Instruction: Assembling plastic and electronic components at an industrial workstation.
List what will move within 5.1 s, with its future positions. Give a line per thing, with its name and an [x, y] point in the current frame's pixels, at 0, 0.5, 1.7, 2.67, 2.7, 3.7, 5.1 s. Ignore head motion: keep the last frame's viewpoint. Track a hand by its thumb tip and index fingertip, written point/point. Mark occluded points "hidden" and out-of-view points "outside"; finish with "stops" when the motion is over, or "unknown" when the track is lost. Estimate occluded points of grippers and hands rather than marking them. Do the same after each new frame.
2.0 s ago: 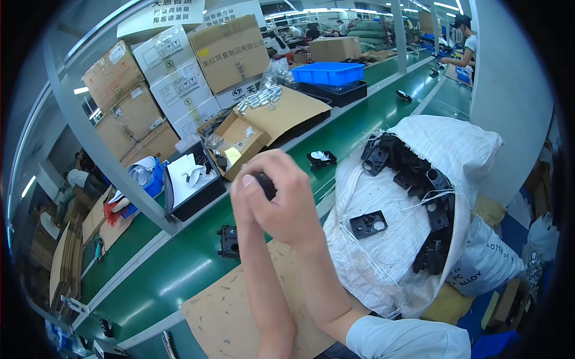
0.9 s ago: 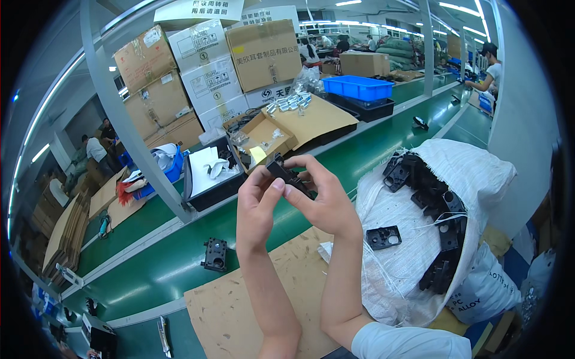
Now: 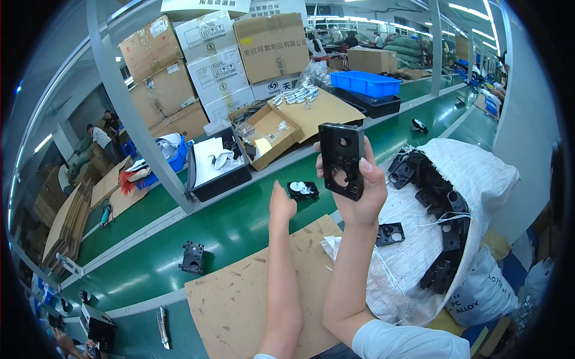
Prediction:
black plastic gearbox cover: [341, 161] [354, 163] [313, 173] [316, 174] [316, 174] [314, 174] [348, 182]
black base with white gears: [303, 189] [303, 189] [292, 188] [296, 185] [296, 185] [296, 182] [344, 172]
left hand: [284, 195]/[279, 181] [281, 209]/[276, 205] [259, 156]/[273, 168] [263, 156]/[278, 166] [264, 156]/[278, 165] [269, 153]/[279, 163] [330, 195]/[337, 164]
right hand: [362, 160]/[337, 134] [385, 160]/[350, 136] [313, 157]/[308, 152] [319, 156]/[310, 155] [318, 156]/[310, 154] [312, 155]/[307, 157] [376, 159]/[358, 155]

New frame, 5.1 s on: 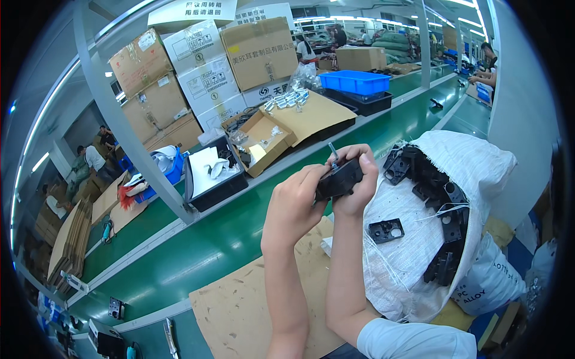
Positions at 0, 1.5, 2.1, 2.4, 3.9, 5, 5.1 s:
black plastic gearbox cover: [340, 183] [140, 286] stops
black base with white gears: [336, 173] [144, 288] stops
black plastic gearbox cover: [385, 231] [390, 231] [389, 232] [393, 216] [322, 161] [244, 187] [228, 199]
black base with white gears: [380, 141] [380, 141] [380, 141] [380, 141] [264, 224] [201, 226] [192, 229]
left hand: [323, 197]/[327, 166] [381, 238]/[381, 221] [375, 248]/[381, 224] [379, 232]/[386, 206] [262, 226]/[258, 220] [189, 187]/[206, 186] [177, 197]/[196, 197]
right hand: [366, 157]/[348, 155] outside outside outside [332, 159]/[315, 138] [256, 176]/[254, 146] [242, 185]/[236, 155]

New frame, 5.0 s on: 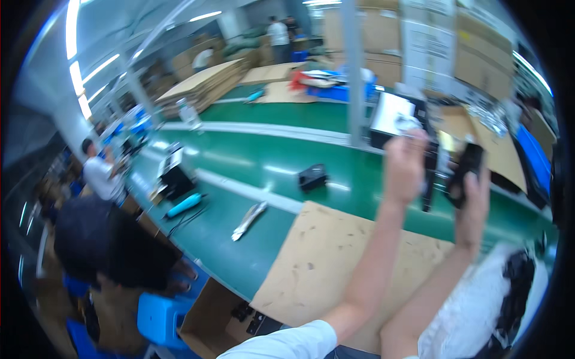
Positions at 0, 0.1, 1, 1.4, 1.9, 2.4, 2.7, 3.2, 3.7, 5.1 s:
black plastic gearbox cover: [466, 175] [454, 176] [406, 170] [410, 169] [416, 170] [415, 170] [413, 171] [413, 170] stops
black base with white gears: [429, 175] [425, 174] [401, 172] [405, 172] [408, 172] [404, 171] [402, 171] [404, 170] [402, 169] [398, 168]
left hand: [416, 127]/[423, 139] [402, 125]/[412, 139] [390, 120]/[400, 144] [395, 122]/[404, 146] [401, 124]/[410, 148] [399, 125]/[409, 149] [398, 125]/[410, 147] [407, 125]/[414, 148] stops
right hand: [470, 173]/[475, 144] [462, 170]/[463, 139] [449, 167]/[441, 134] [452, 165]/[443, 134] [456, 165]/[445, 135] [455, 163]/[443, 134] [453, 165]/[441, 136] [451, 164]/[444, 137] [454, 166]/[445, 137] [460, 164]/[450, 137]

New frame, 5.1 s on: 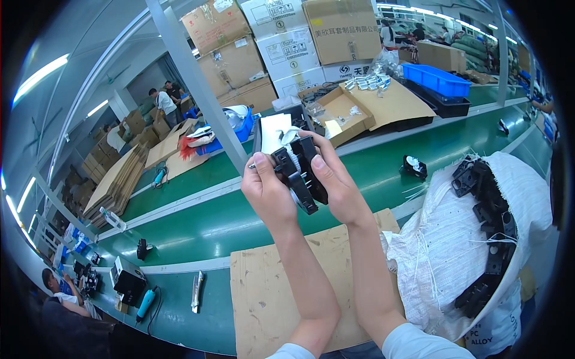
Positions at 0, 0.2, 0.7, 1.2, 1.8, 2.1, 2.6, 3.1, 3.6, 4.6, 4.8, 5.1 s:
black plastic gearbox cover: [311, 170] [309, 173] [296, 153] [260, 185] [199, 243] stops
black base with white gears: [294, 180] [296, 181] [297, 153] [252, 195] [201, 244] stops
black base with white gears: [414, 167] [414, 167] [414, 167] [414, 167] [414, 167] [414, 167] [414, 167] [414, 167] [414, 167] [261, 183] [269, 195] [291, 193]
black plastic gearbox cover: hidden hidden hidden hidden hidden hidden hidden [421, 178] [421, 178] [353, 146] [338, 178] [321, 184]
left hand: [254, 152]/[274, 165] [255, 152]/[275, 165] [306, 162]/[297, 148] [292, 174]/[282, 162] [468, 307]/[484, 307] [458, 310]/[469, 310] [471, 306]/[489, 302] [435, 246]/[433, 217] [286, 205]/[282, 189] [237, 168]/[245, 162] [235, 170]/[251, 159] [253, 159]/[271, 166]
right hand: [315, 155]/[302, 135] [309, 159]/[298, 138] [329, 139]/[310, 119] [276, 160]/[271, 153] [241, 322]/[246, 290] [430, 328]/[445, 314] [518, 270]/[510, 263] [531, 239]/[525, 233] [479, 217]/[479, 199] [369, 149]/[342, 130] [342, 168]/[333, 137] [331, 164]/[314, 133]

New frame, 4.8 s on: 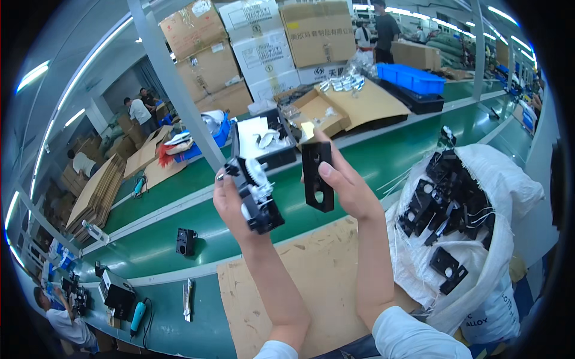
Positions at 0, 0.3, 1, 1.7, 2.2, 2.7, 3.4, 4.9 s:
black base with white gears: [255, 195] [278, 191] [313, 190] [378, 166] [426, 153] [360, 176] [276, 228] [276, 228]
black plastic gearbox cover: [317, 176] [302, 182] [305, 183] [320, 174] [372, 160] [352, 180] [269, 226] [269, 226]
black plastic gearbox cover: [454, 280] [454, 280] [454, 280] [454, 280] [454, 280] [454, 280] [457, 269] [358, 148]
left hand: [218, 174]/[232, 162] [236, 162]/[253, 168] [243, 163]/[258, 170] [269, 154]/[282, 154] [332, 179]/[326, 148] [330, 185]/[325, 175] [441, 288]/[458, 277] [337, 143]/[349, 140]
right hand: [321, 166]/[310, 138] [310, 163]/[292, 135] [306, 161]/[284, 144] [312, 152]/[295, 137] [366, 134]/[344, 123] [349, 145]/[357, 137] [237, 339]/[237, 326] [374, 168]/[387, 120]

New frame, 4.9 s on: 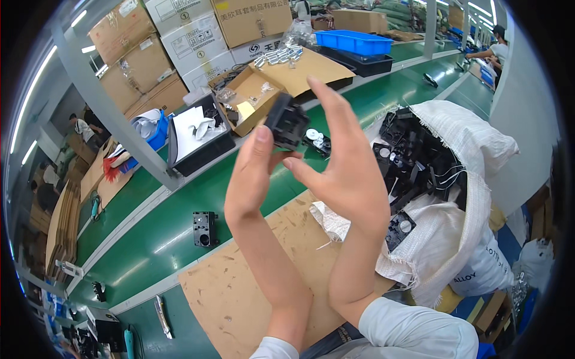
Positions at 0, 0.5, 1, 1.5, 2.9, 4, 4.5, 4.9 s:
black base with white gears: [316, 142] [316, 142] [300, 146] [212, 172] [275, 133] [260, 177] [282, 192] [282, 192]
black plastic gearbox cover: [287, 123] [371, 120] [368, 120] [273, 150] [278, 134] [261, 168] [277, 188] [277, 188]
left hand: [257, 123]/[279, 116] [272, 153]/[273, 139] [271, 146]/[271, 143] [187, 136]/[213, 138] [255, 144]/[237, 109] [255, 175]/[246, 172] [394, 208]/[389, 193] [384, 243]/[385, 221]
right hand: [310, 144]/[317, 82] [368, 125]/[389, 81] [366, 123]/[360, 85] [283, 137]/[271, 96] [278, 114]/[282, 96] [269, 131]/[270, 120] [189, 248]/[188, 231] [185, 336]/[186, 319]

